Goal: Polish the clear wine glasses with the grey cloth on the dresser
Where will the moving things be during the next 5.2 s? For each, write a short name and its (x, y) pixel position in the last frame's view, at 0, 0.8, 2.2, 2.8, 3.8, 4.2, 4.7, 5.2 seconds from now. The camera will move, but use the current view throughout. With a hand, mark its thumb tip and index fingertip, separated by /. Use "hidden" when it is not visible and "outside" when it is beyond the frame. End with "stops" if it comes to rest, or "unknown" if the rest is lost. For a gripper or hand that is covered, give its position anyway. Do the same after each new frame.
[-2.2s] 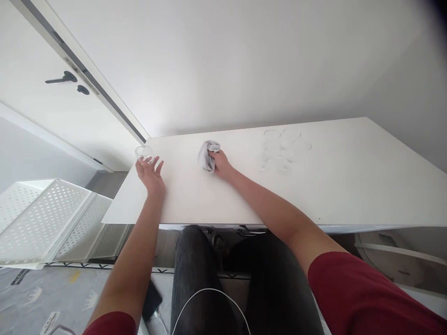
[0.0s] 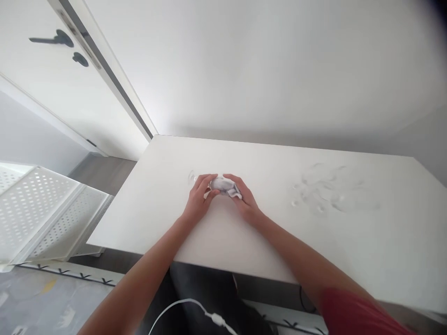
grey cloth: (226, 187) (243, 183) (231, 193) (236, 184) (225, 203) (222, 214) (216, 209) (221, 204)
clear wine glass: (213, 183) (230, 185) (227, 203) (219, 187) (213, 191) (213, 198) (209, 199) (223, 207)
left hand: (219, 188)/(220, 175) (206, 191)/(209, 186) (227, 209)/(229, 214) (219, 198)/(219, 207) (218, 201)/(204, 213) (209, 201)/(206, 178) (199, 192)/(198, 177) (232, 219)/(217, 192)
right hand: (232, 191)/(226, 177) (254, 179)/(249, 171) (240, 188)/(218, 180) (234, 193)/(221, 172) (225, 198)/(217, 194) (218, 206)/(216, 204) (221, 190)/(218, 194) (219, 191)/(215, 190)

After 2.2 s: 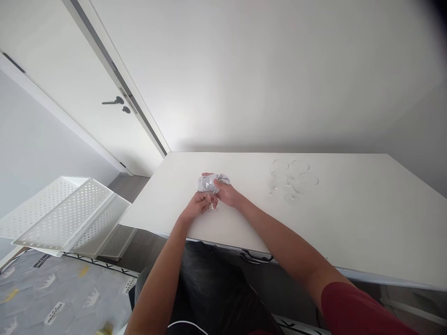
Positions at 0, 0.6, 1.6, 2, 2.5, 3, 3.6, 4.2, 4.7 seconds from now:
grey cloth: (212, 182) (214, 176) (209, 191) (208, 199) (205, 196) (208, 192) (209, 190) (214, 187) (206, 201)
clear wine glass: (210, 189) (204, 179) (202, 183) (200, 187) (196, 185) (205, 190) (207, 186) (209, 185) (297, 201)
left hand: (210, 194)/(215, 202) (207, 190)/(209, 198) (208, 193)/(197, 202) (196, 186)/(198, 175) (188, 178)/(190, 172) (208, 194)/(199, 178) (213, 194)/(204, 177) (217, 192)/(210, 174) (306, 214)/(305, 189)
right hand: (215, 176)/(205, 175) (211, 179)/(206, 169) (207, 185)/(205, 186) (204, 192)/(205, 194) (206, 181)/(207, 188) (205, 182)/(204, 183) (209, 177)/(206, 180) (211, 174)/(212, 183) (195, 199)/(206, 201)

